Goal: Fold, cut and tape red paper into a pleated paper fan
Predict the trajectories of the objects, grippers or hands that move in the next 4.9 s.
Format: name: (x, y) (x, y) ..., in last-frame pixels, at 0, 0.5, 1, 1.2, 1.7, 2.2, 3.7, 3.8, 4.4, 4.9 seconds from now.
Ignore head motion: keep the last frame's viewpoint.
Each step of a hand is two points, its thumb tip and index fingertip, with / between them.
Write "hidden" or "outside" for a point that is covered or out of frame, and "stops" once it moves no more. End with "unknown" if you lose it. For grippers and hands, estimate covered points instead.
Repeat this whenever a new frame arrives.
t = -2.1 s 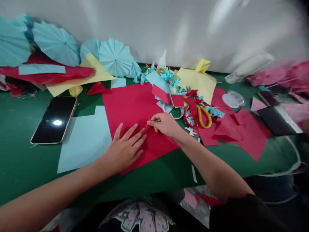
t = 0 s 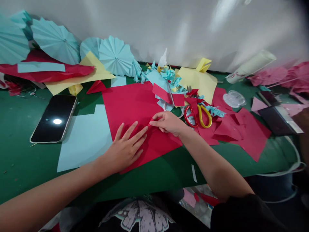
left hand: (143, 148)/(147, 138) (143, 148)/(146, 139) (142, 148)/(147, 140) (142, 148)/(147, 139) (139, 147)/(141, 145) (139, 147)/(143, 139) (140, 146)/(142, 141) (140, 146)/(143, 141) (141, 144)/(146, 139) (139, 143)/(144, 142)
right hand: (149, 122)/(152, 124) (148, 123)/(153, 126) (148, 123)/(153, 126) (149, 123)/(153, 126) (148, 124)/(153, 126) (149, 123)/(152, 126) (148, 121)/(152, 124) (148, 121)/(152, 124) (146, 115)/(156, 118) (146, 123)/(154, 123)

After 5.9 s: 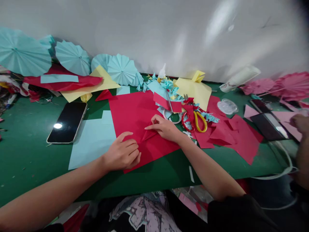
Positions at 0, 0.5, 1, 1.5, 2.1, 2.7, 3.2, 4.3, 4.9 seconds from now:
left hand: (140, 151)/(137, 154) (140, 149)/(142, 143) (141, 148)/(147, 140) (139, 145)/(143, 143) (140, 146)/(145, 139) (140, 145)/(142, 145) (140, 145)/(142, 146) (140, 148)/(145, 144) (141, 150)/(147, 142)
right hand: (153, 127)/(145, 129) (150, 137)/(148, 132) (150, 136)/(149, 136) (148, 132)/(149, 134) (146, 134)/(150, 133) (150, 126)/(155, 126) (151, 127)/(153, 124) (154, 140)/(153, 129) (152, 136)/(150, 128)

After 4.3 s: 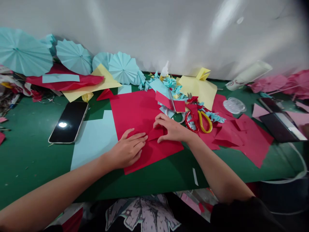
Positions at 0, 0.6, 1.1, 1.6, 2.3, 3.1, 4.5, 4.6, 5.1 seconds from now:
left hand: (142, 149)/(147, 145) (143, 151)/(149, 142) (144, 154)/(148, 142) (144, 154)/(148, 141) (144, 154)/(148, 141) (144, 153)/(148, 142) (147, 154)/(148, 142) (147, 154)/(147, 142) (147, 154)/(150, 137)
right hand: (156, 141)/(155, 130) (154, 137)/(152, 128) (154, 137)/(157, 130) (152, 136)/(158, 129) (155, 137)/(158, 129) (149, 126)/(156, 129) (151, 129)/(155, 130) (151, 128)/(154, 129) (149, 127)/(154, 129)

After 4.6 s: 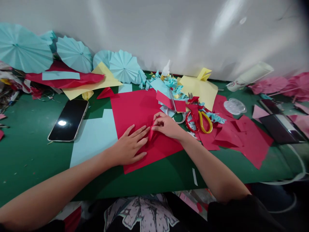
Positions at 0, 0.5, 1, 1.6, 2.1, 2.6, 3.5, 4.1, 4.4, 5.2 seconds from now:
left hand: (147, 153)/(147, 142) (147, 153)/(150, 136) (148, 154)/(154, 137) (146, 154)/(150, 145) (144, 154)/(151, 148) (143, 153)/(152, 143) (141, 155)/(149, 148) (141, 155)/(150, 148) (142, 155)/(149, 139) (144, 154)/(147, 139)

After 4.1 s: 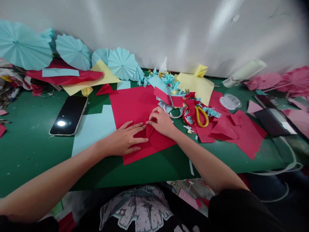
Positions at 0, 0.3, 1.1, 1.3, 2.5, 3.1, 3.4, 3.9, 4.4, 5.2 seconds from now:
left hand: (140, 147)/(148, 141) (140, 148)/(147, 132) (142, 147)/(145, 132) (142, 147)/(145, 132) (143, 148)/(151, 134) (145, 149)/(150, 138) (143, 151)/(152, 142) (142, 152)/(151, 143) (143, 152)/(151, 143) (143, 152)/(152, 146)

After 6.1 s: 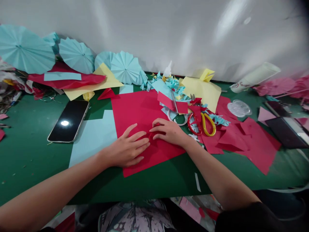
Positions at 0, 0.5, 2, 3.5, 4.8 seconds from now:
left hand: (143, 157)/(151, 147) (143, 147)/(144, 140) (139, 145)/(144, 142) (138, 145)/(141, 139) (139, 144)/(146, 140)
right hand: (152, 136)/(150, 132) (151, 134)/(151, 133) (151, 134)/(146, 135) (159, 137)/(157, 139) (157, 140)/(156, 135)

